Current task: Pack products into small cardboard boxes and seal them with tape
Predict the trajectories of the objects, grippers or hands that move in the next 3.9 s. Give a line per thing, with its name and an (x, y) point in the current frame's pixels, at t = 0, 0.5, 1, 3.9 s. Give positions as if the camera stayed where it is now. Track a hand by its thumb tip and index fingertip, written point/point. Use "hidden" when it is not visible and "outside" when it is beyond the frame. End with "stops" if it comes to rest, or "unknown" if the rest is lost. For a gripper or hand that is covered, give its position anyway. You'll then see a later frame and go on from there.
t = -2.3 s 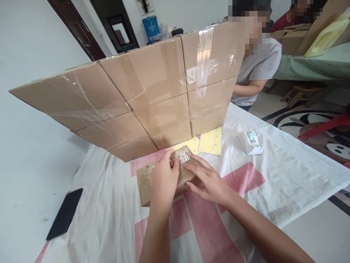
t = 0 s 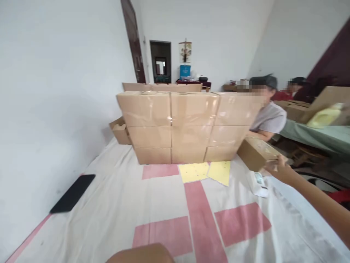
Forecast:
green drink carton with white cap: hidden hidden (125, 135) (286, 172)

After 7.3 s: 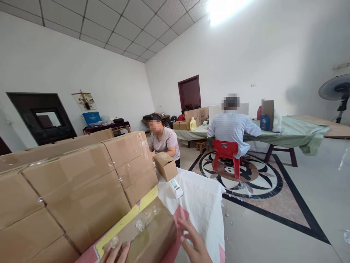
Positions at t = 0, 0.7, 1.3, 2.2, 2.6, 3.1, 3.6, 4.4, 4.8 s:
right hand: (181, 235)/(177, 221) (181, 183)/(179, 182) (176, 187)/(176, 183) (178, 191)/(180, 185) (180, 191)/(181, 187) (179, 191)/(181, 188) (180, 191)/(182, 189) (180, 188)/(175, 185) (180, 188)/(175, 186)

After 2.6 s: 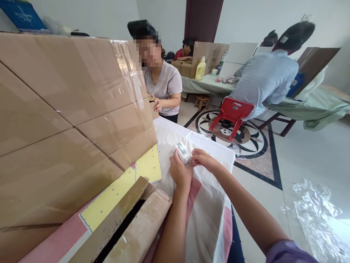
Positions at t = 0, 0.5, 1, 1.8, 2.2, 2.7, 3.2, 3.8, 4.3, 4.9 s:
small taped cardboard box: (131, 228) (131, 228) (131, 228) (131, 228) (131, 228) (131, 228) (131, 228) (128, 243) (130, 231) (127, 237)
left hand: (190, 159)/(176, 150) (189, 159)/(187, 155) (189, 159)/(189, 156) (190, 160)/(190, 159) (190, 161)/(190, 160) (195, 166)/(197, 169) (220, 191)/(220, 186) (167, 257)/(152, 240) outside/(118, 234) outside/(123, 234)
right hand: (192, 160)/(193, 156) (190, 160)/(193, 156) (191, 160)/(194, 158) (191, 156)/(184, 152) (191, 156)/(185, 152) (193, 155)/(188, 154) (222, 189)/(221, 196) (224, 248)/(221, 249) (131, 230)/(133, 231) (130, 228)/(128, 227)

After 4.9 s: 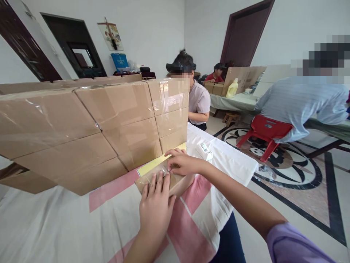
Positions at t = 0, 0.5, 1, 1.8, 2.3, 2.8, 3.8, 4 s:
small taped cardboard box: (166, 183) (165, 183) (165, 183) (223, 189) (227, 146) (202, 128) stops
left hand: (167, 192)/(167, 174) (169, 194)/(168, 176) (175, 187)/(176, 170) unknown
right hand: (171, 173)/(170, 173) (168, 170)/(164, 163) (175, 162)/(169, 154) (251, 203)/(245, 171) (230, 152)/(243, 142) (181, 149)/(181, 139) (59, 163)/(77, 153) (55, 164)/(68, 155)

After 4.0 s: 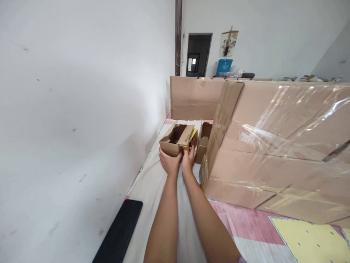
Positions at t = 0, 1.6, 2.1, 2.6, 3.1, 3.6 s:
small cardboard box with printed flap: (176, 140) hidden outside outside outside outside
yellow product box: (192, 139) hidden hidden hidden outside outside

